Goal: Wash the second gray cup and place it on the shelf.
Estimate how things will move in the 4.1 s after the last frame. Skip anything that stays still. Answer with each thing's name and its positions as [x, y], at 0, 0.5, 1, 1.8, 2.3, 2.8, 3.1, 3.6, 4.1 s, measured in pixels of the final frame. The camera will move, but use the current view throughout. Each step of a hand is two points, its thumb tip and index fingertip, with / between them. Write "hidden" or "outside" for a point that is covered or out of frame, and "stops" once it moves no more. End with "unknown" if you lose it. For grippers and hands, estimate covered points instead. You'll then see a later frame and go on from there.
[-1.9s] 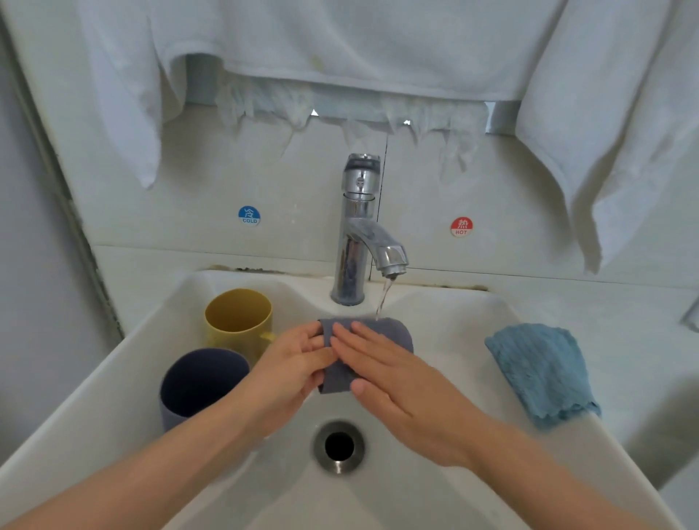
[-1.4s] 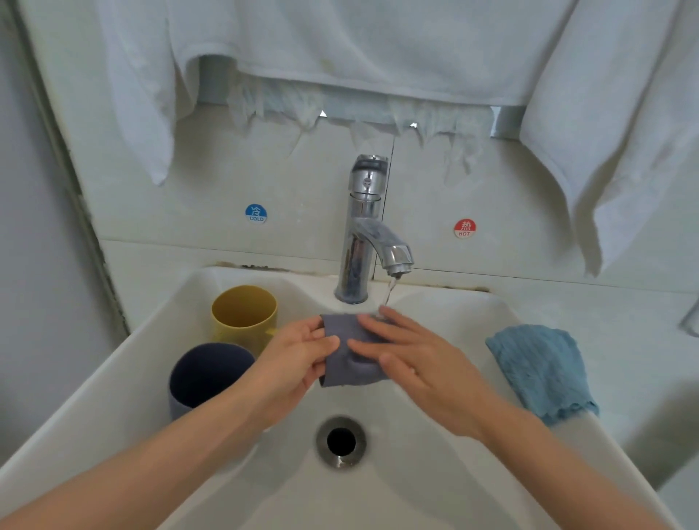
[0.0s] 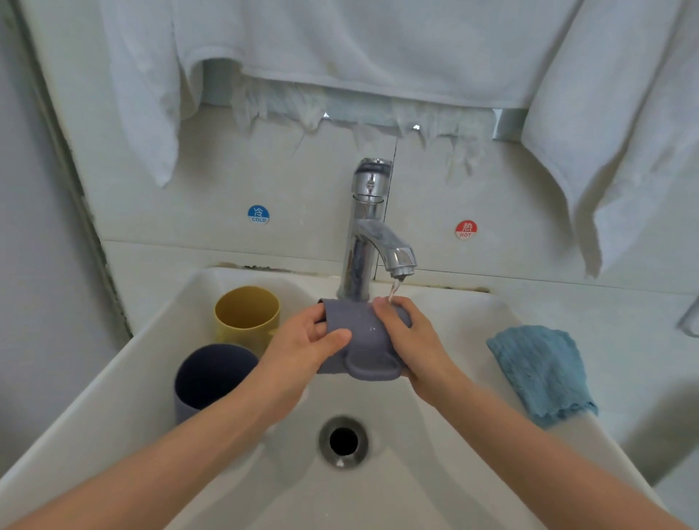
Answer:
gray-purple cup with white label: [364, 338] [381, 355] [395, 351] [397, 349] [395, 357] [401, 330] [394, 319] [409, 317] [398, 319]
left hand: [354, 330]/[361, 304] [383, 322]/[388, 320] [390, 289]/[388, 310] [386, 293]/[384, 315] [417, 373]/[389, 370] [341, 384]/[370, 383] [374, 358]/[387, 351] [403, 352]/[399, 344] [406, 351]/[388, 361]
right hand: [371, 296]/[372, 303] [384, 339]/[376, 342] [397, 321]/[390, 333] [401, 315]/[395, 326] [416, 349]/[394, 318] [398, 385]/[390, 294] [385, 369]/[396, 289] [395, 357]/[423, 290] [381, 366]/[402, 283]

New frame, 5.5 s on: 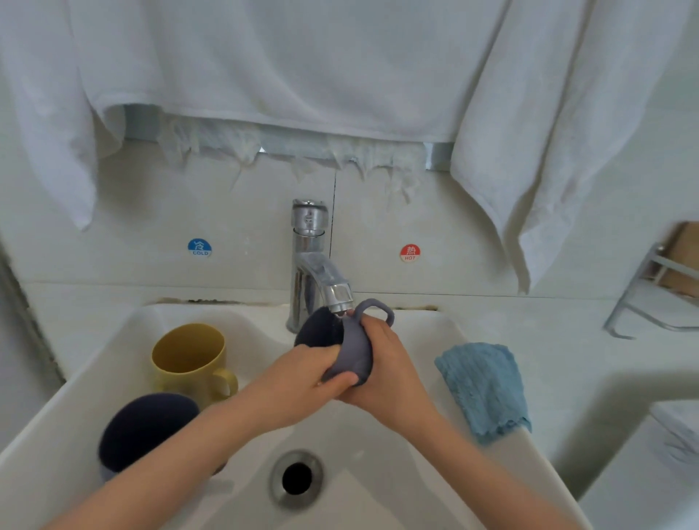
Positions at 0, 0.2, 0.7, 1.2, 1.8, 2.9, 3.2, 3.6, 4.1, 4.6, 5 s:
gray-purple cup with white label: [339, 344] [337, 343] [337, 358] [330, 359] [327, 360] [348, 354] [339, 349] [356, 350] [349, 351] [345, 363] [334, 367]
left hand: [362, 371]/[344, 374] [345, 364]/[332, 367] [345, 378]/[335, 391] [336, 384]/[339, 383] [345, 401]/[333, 395] [336, 376]/[341, 379] [357, 369]/[361, 364] [317, 368]/[338, 353] [331, 376]/[348, 371] [362, 336]/[365, 353] [346, 347]/[337, 361]
right hand: [319, 385]/[341, 332] [331, 382]/[341, 323] [351, 371]/[364, 309] [342, 398]/[342, 326] [340, 405]/[337, 331] [356, 396]/[348, 321] [351, 401]/[345, 327] [363, 385]/[356, 315] [359, 394]/[349, 321] [341, 394]/[340, 324] [346, 376]/[341, 332]

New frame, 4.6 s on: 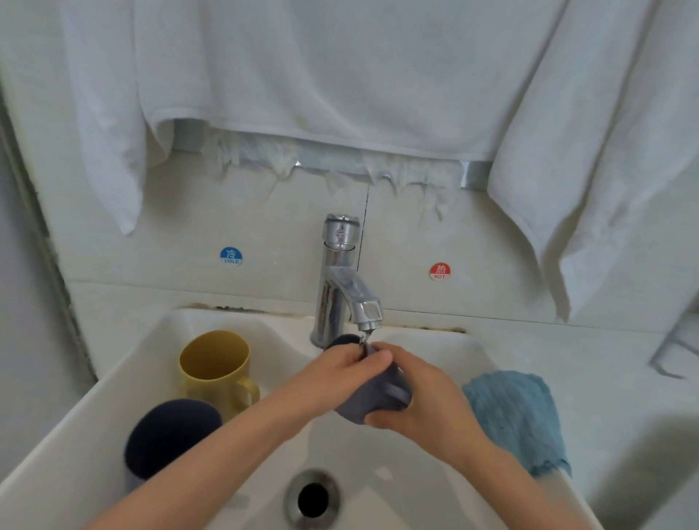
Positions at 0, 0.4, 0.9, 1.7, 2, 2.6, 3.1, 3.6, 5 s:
gray-purple cup with white label: [370, 382] [358, 386] [375, 367] [360, 375] [358, 368] [350, 380] [357, 408] [372, 400] [355, 398]
left hand: [389, 356]/[391, 374] [372, 365]/[362, 380] [382, 400]/[380, 396] [386, 371]/[385, 378] [388, 391]/[377, 399] [365, 415]/[370, 414] [348, 366]/[356, 378] [332, 387]/[352, 391] [370, 374]/[373, 345]
right hand: [364, 415]/[366, 341] [371, 396]/[367, 350] [358, 411]/[369, 338] [348, 424]/[359, 355] [346, 420]/[358, 350] [338, 444]/[347, 360] [351, 452]/[350, 354] [365, 386]/[369, 338] [336, 424]/[354, 327]

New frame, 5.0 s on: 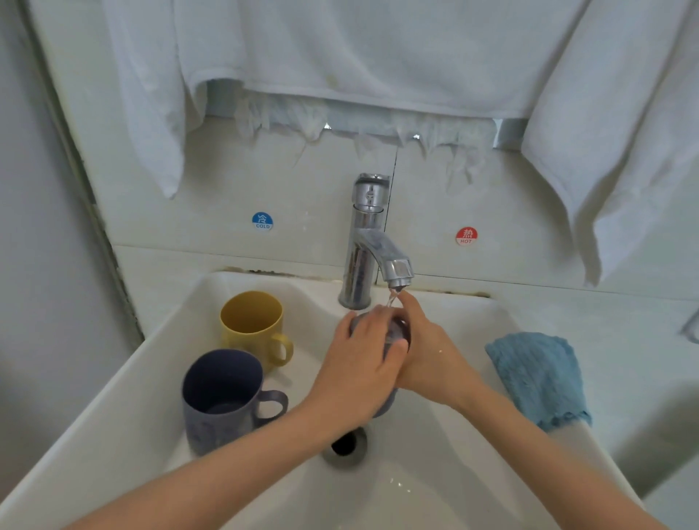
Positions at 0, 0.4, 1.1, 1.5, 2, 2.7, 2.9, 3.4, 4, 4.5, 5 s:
gray-purple cup with white label: [384, 352] [383, 353] [380, 357] [383, 359] [376, 366] [399, 347] [398, 354] [392, 355] [379, 374] [368, 412] [349, 398]
blue cloth: [540, 377] [540, 377] [540, 377] [540, 377] [540, 377] [540, 377] [540, 377] [535, 390] [458, 333] [385, 362] [390, 404]
left hand: [399, 329]/[401, 304] [346, 285]/[355, 293] [364, 211]/[380, 150] [364, 278]/[340, 200] [381, 413]/[359, 341] [373, 395]/[350, 322] [376, 388]/[358, 310] [377, 376]/[356, 306] [389, 393]/[360, 295] [397, 402]/[372, 297] [388, 408]/[378, 298]
right hand: [366, 374]/[382, 287] [363, 375]/[379, 309] [371, 345]/[382, 299] [382, 340]/[390, 303] [359, 393]/[364, 311] [417, 339]/[406, 321] [417, 344]/[398, 328] [518, 387]/[495, 339] [443, 320]/[464, 287] [407, 368]/[382, 349] [380, 443]/[370, 415]

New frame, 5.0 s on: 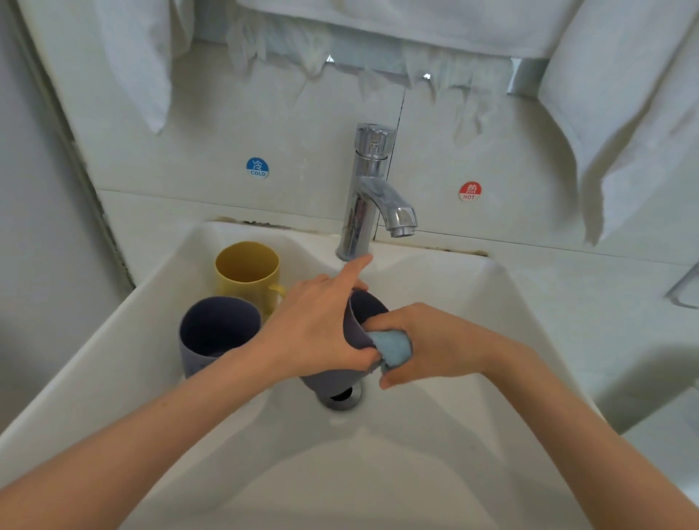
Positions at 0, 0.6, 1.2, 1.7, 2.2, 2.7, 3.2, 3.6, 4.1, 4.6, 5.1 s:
gray-purple cup with white label: [347, 344] [370, 295] [370, 302] [377, 310] [370, 297] [383, 301] [379, 306] [370, 318] [380, 328] [379, 318] [382, 306]
blue cloth: [391, 346] [438, 296] [436, 298] [440, 304] [431, 313] [438, 311] [435, 322] [424, 325] [435, 332] [437, 320] [440, 316]
left hand: [385, 354]/[379, 248] [364, 306]/[341, 271] [340, 278]/[360, 281] [374, 351]/[359, 273] [345, 288]/[348, 271] [373, 327]/[339, 255] [369, 316]/[349, 269] [333, 281]/[365, 308] [370, 363]/[359, 293] [381, 339]/[354, 279] [349, 287]/[369, 294]
right hand: [377, 386]/[367, 360] [396, 319]/[385, 293] [396, 329]/[399, 311] [387, 326]/[385, 308] [382, 330]/[373, 303] [389, 332]/[387, 313] [388, 317]/[383, 304] [386, 348]/[390, 343] [392, 350]/[386, 333] [393, 345]/[387, 323] [389, 337]/[399, 333]

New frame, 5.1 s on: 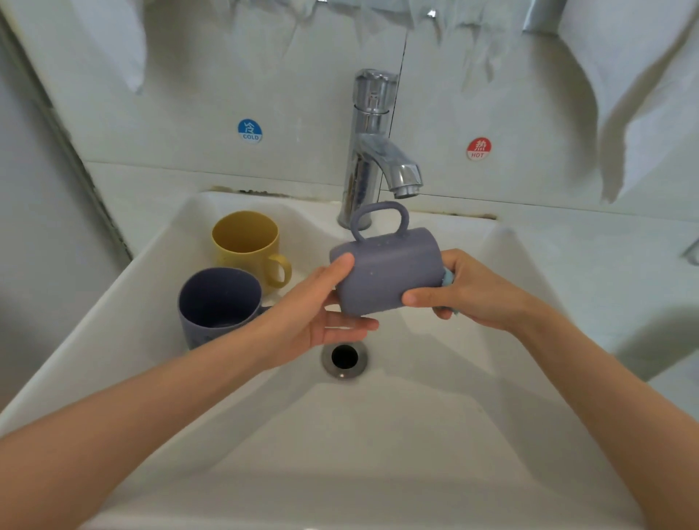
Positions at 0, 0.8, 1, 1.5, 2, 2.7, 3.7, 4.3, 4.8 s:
gray-purple cup with white label: [387, 271] [382, 276] [388, 288] [390, 277] [388, 313] [386, 300] [382, 316] [362, 285] [359, 284]
blue cloth: [448, 278] [442, 284] [451, 288] [452, 285] [462, 296] [465, 241] [368, 276] [362, 348] [351, 356]
left hand: [351, 252]/[372, 260] [353, 257]/[370, 263] [370, 281]/[361, 255] [372, 313]/[359, 221] [355, 279]/[376, 294] [339, 273]/[348, 281] [347, 279]/[360, 288] [321, 271]/[335, 279] [320, 276]/[333, 283]
right hand: [394, 303]/[405, 298] [401, 315]/[412, 313] [426, 321]/[411, 303] [431, 284]/[399, 275] [443, 325]/[428, 321] [446, 240]/[455, 234] [389, 275]/[363, 264] [369, 336]/[350, 334] [360, 344]/[340, 344]

